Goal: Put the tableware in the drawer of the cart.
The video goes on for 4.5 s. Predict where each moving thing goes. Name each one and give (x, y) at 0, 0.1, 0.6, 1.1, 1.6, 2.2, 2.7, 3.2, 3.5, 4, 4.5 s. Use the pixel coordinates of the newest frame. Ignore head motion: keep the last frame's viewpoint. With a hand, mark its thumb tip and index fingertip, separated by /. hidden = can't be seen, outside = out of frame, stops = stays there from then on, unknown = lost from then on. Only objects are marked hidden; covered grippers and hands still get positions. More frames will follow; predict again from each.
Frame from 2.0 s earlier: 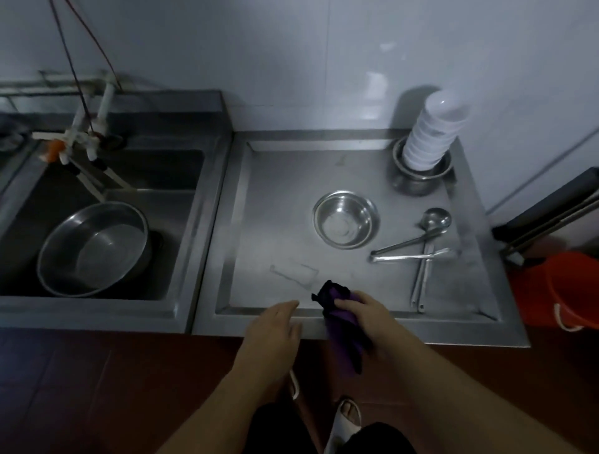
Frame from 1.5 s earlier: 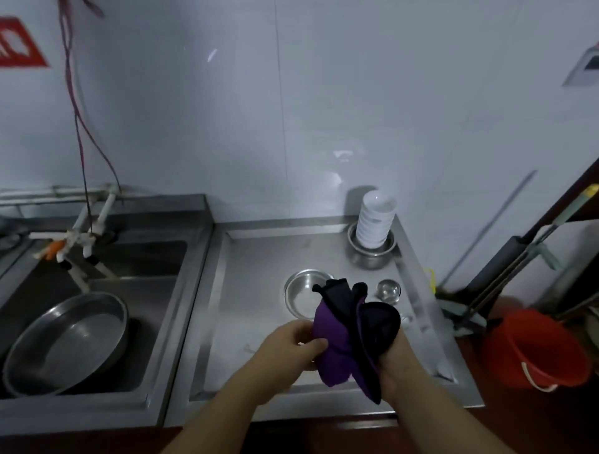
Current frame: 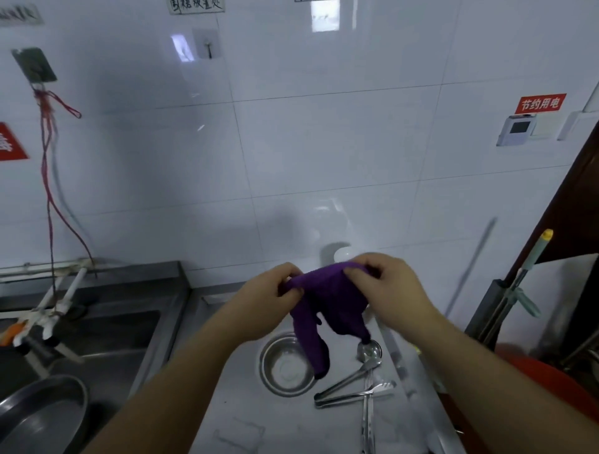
purple cloth: (328, 295) (325, 294) (303, 283) (325, 271) (340, 280) (336, 289) (341, 269) (371, 308) (394, 352) outside outside
left hand: (301, 287)/(306, 289) (288, 285)/(300, 284) (257, 291)/(264, 279) (253, 275)/(243, 287) (267, 280)/(261, 263) (247, 260)/(240, 258) (263, 251)/(248, 266) (299, 295)/(300, 307) (321, 336)/(320, 352) outside outside
right hand: (350, 270)/(344, 276) (344, 255)/(338, 261) (348, 228)/(339, 232) (393, 202)/(389, 206) (428, 250)/(421, 246) (411, 259)/(433, 247) (418, 232)/(434, 237) (453, 262)/(456, 272) (467, 323)/(471, 326) (478, 434)/(491, 442) outside

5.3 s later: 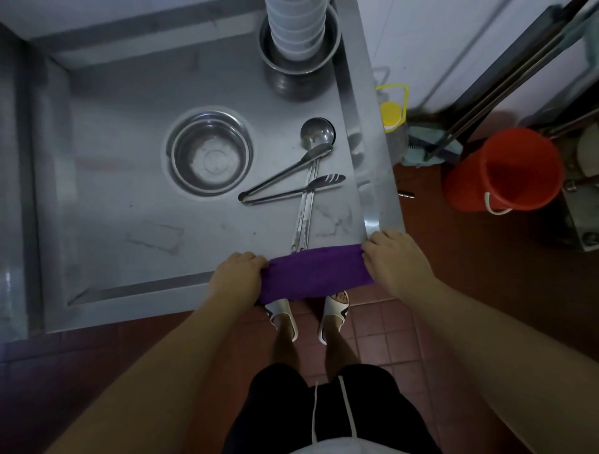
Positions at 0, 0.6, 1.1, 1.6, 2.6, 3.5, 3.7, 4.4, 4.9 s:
metal tongs: (290, 184) (290, 184) (290, 184) (296, 177) (242, 174) (208, 177) (189, 185) outside outside
nested steel ladles: (310, 178) (310, 178) (310, 178) (310, 178) (312, 172) (305, 166) (295, 169) (127, 311) outside
left hand: (257, 267)/(265, 261) (256, 281)/(261, 254) (257, 221)/(262, 199) (278, 200)/(276, 170) (234, 198)/(227, 184) (202, 209)/(190, 202) (193, 224)/(177, 220) outside outside
right hand: (369, 254)/(374, 258) (379, 275)/(370, 255) (346, 233)/(341, 216) (314, 216)/(324, 209) (307, 197)/(324, 193) (310, 192)/(319, 195) (309, 194)/(315, 195) (190, 301)/(185, 305) outside

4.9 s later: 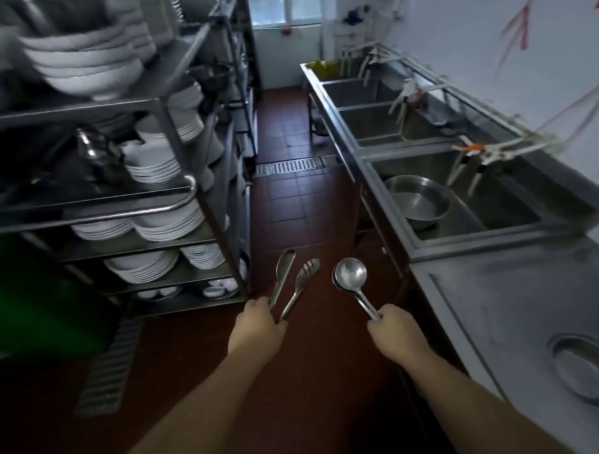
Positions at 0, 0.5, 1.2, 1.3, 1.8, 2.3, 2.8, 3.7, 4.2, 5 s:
metal tongs: (288, 289) (107, 287) (11, 230) (9, 222) (19, 180) (46, 176) (58, 183) (39, 188) stops
nested steel ladles: (364, 301) (197, 279) (88, 202) (87, 199) (101, 180) (107, 175) (110, 176) (60, 178) (63, 185) (69, 188)
left hand: (286, 320)/(274, 305) (117, 316)/(100, 308) (32, 254)/(17, 257) (31, 244)/(18, 249) (24, 205)/(19, 205) (36, 192)/(41, 180) (40, 195)/(53, 182) (16, 199)/(19, 185) (13, 204)/(15, 190) (23, 198)/(27, 188)
right hand: (373, 323)/(376, 328) (210, 295)/(212, 299) (107, 214)/(112, 213) (105, 209)/(111, 209) (111, 189)/(115, 190) (110, 186)/(112, 187) (112, 186)/(112, 188) (72, 184)/(75, 184) (78, 190)/(80, 189) (88, 190)/(88, 187)

